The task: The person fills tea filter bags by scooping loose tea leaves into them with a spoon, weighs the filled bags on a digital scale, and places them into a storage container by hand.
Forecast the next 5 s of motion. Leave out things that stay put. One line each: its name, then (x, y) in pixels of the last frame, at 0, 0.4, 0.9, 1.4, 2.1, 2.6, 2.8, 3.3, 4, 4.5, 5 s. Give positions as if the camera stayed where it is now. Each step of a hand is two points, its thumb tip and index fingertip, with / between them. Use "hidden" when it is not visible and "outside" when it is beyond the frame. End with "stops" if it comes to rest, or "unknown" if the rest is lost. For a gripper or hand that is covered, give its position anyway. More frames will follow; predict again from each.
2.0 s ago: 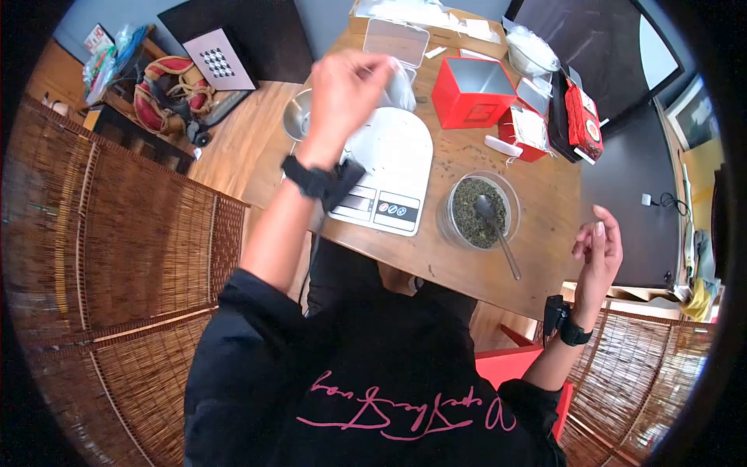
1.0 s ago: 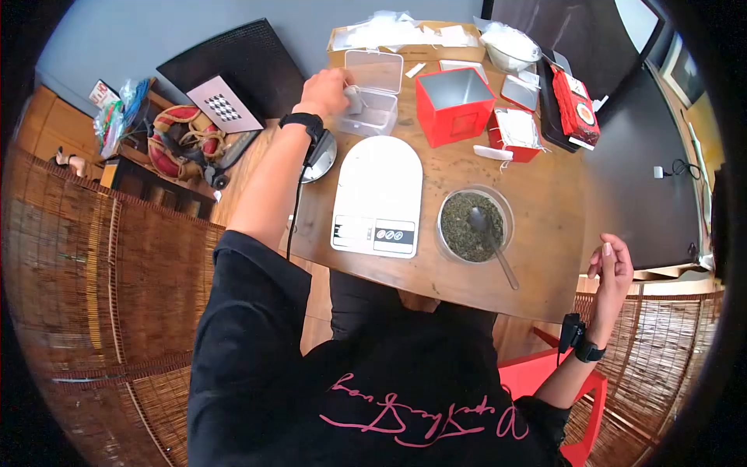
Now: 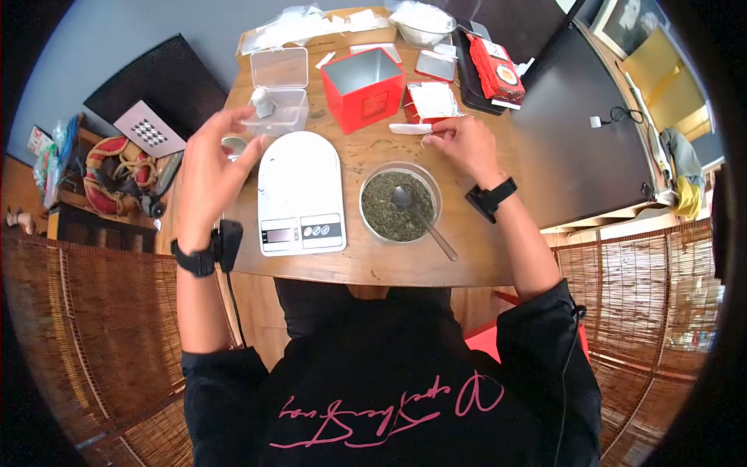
white drawstring tea filter bag: (410, 128) (396, 136) (397, 130) (366, 139) (383, 173) (371, 184) (372, 188) (355, 183) (369, 188) (372, 180) (365, 174)
metal spoon: (424, 221) (424, 221) (424, 221) (424, 221) (424, 221) (424, 221) (424, 221) (424, 221) (431, 203) (427, 207) (431, 202)
left hand: (259, 139)/(250, 111) (264, 177)/(255, 153) (267, 196)/(261, 174) (374, 165)/(361, 163) (383, 185)/(368, 189) (372, 202)/(364, 153) (379, 204)/(376, 150) (359, 195)/(356, 168) (378, 200)/(374, 176) (387, 190)/(384, 168) (379, 183)/(377, 165)
right hand: (431, 139)/(438, 135) (425, 143)/(426, 139) (419, 142)/(417, 139) (381, 157)/(385, 159) (386, 172)/(392, 174) (396, 178)/(402, 179) (388, 184)/(392, 184) (420, 183)/(421, 172) (440, 217)/(436, 205) (433, 209)/(425, 206) (447, 197)/(433, 200)

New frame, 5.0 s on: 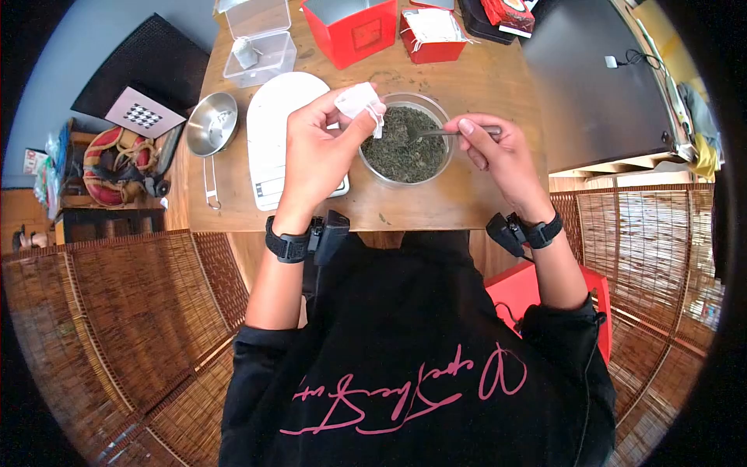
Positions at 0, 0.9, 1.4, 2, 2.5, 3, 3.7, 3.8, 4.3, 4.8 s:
white drawstring tea filter bag: (360, 103) (376, 111) (381, 110) (385, 116) (389, 126) (389, 128) (384, 125) (390, 119) stops
metal spoon: (441, 133) (469, 130) (474, 129) (496, 100) (466, 97) (452, 101) (444, 101) (440, 99) (435, 103) (440, 100)
left hand: (377, 110)/(373, 91) (384, 125)/(383, 99) (389, 123)/(389, 96) (395, 131)/(389, 101) (403, 137)/(393, 101) (399, 139)/(398, 104) (393, 131)/(379, 103) (392, 130)/(377, 125) (387, 126)/(385, 127) (394, 119)/(393, 127)
right hand: (459, 123)/(444, 129) (501, 119)/(481, 126) (503, 117)/(482, 125) (548, 86)/(520, 94) (505, 72)/(483, 87) (474, 82)/(462, 98) (459, 87)/(449, 97) (458, 81)/(448, 93) (452, 90)/(446, 104) (463, 86)/(454, 95)

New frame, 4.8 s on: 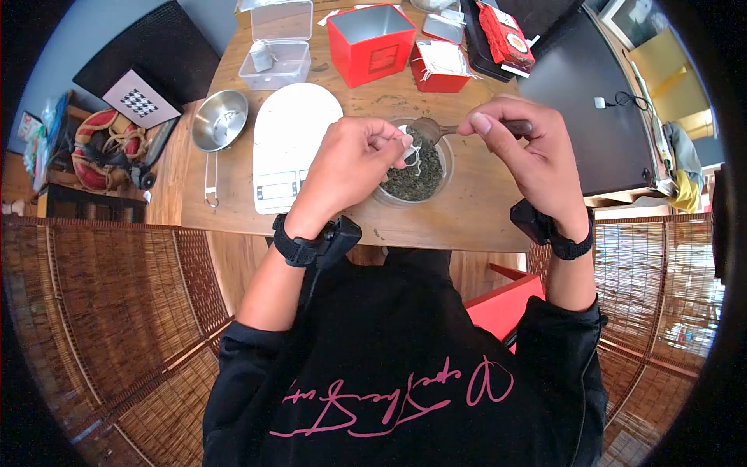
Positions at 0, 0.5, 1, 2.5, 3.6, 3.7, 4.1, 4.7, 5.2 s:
metal spoon: (455, 130) (455, 131) (451, 135) (439, 151) (478, 128) (477, 126) (473, 130) (474, 126) (444, 157)
left hand: (405, 141)/(401, 148) (407, 143)/(403, 147) (405, 147)/(402, 147) (388, 137)/(390, 137) (396, 144)/(397, 148) (398, 144)/(397, 149) (399, 148)/(398, 152) (397, 150)/(396, 151) (388, 144)/(388, 147)
right hand: (477, 120)/(466, 126) (476, 118)/(468, 129) (470, 119)/(464, 139) (445, 135)/(440, 152) (529, 97)/(503, 120) (529, 94)/(502, 117) (521, 99)/(496, 123) (512, 102)/(490, 127) (453, 138)/(450, 158)

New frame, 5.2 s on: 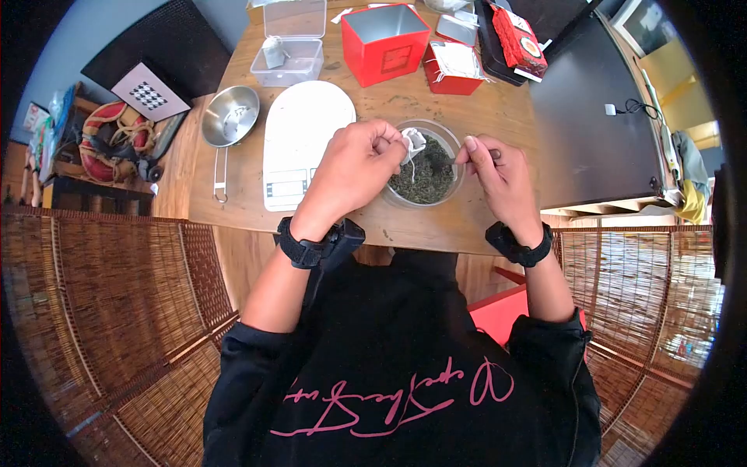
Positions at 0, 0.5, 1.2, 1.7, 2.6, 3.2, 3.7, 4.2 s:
white drawstring tea filter bag: (412, 144) (410, 141) (422, 152) (427, 146) stops
metal spoon: (456, 160) (466, 159) (493, 135) (474, 142) (483, 141) (482, 135) (483, 144) (492, 139)
left hand: (401, 146)/(401, 149) (399, 145)/(397, 149) (416, 148)/(414, 154) (417, 148)/(408, 154) (415, 153)/(407, 155) (422, 157)/(412, 158) (419, 155)/(408, 158) (419, 151)/(408, 157)
right hand: (466, 141)/(462, 162) (496, 128)/(475, 155) (542, 107)/(514, 131) (498, 116)/(486, 140) (512, 105)/(500, 141) (508, 109)/(493, 133) (515, 115)/(496, 139) (529, 105)/(508, 134)

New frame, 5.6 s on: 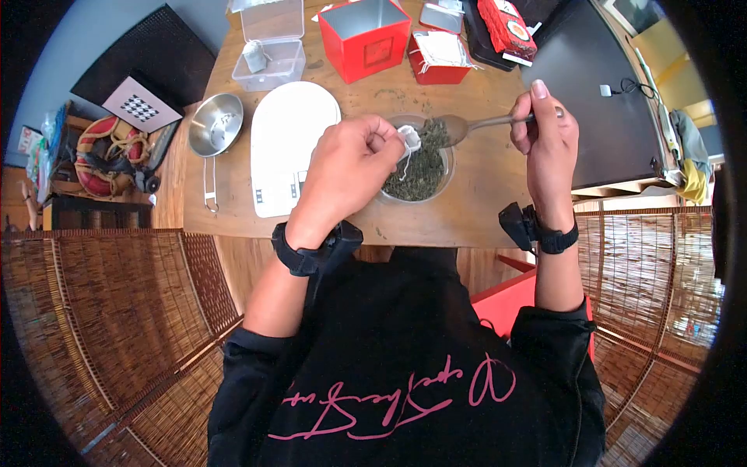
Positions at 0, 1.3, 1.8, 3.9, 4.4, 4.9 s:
metal spoon: (484, 123) (450, 145) (452, 147) (455, 157) stops
left hand: (397, 142)/(391, 150) (394, 145)/(389, 152) (391, 140)/(391, 150) (376, 143)/(380, 149) stops
right hand: (540, 82)/(515, 113) (458, 131)/(459, 140) (483, 113)/(465, 142) (640, 166)/(656, 153) unknown

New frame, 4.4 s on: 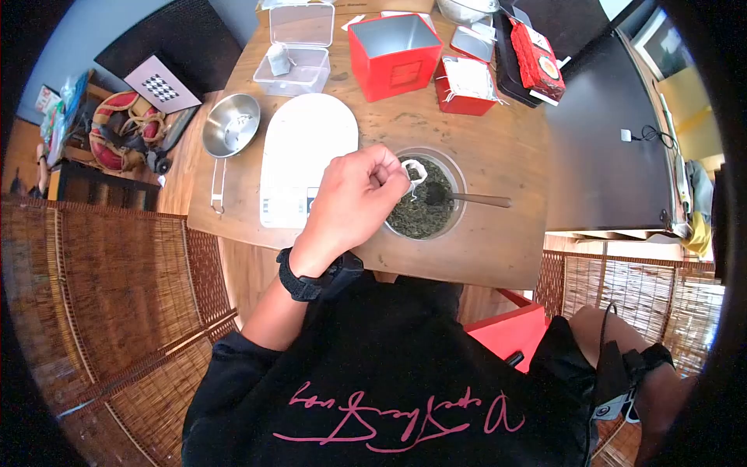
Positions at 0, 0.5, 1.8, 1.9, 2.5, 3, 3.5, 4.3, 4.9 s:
metal spoon: (467, 197) (467, 197) (466, 189) (471, 191) (473, 193) (449, 210) (490, 197) (471, 195) (481, 195)

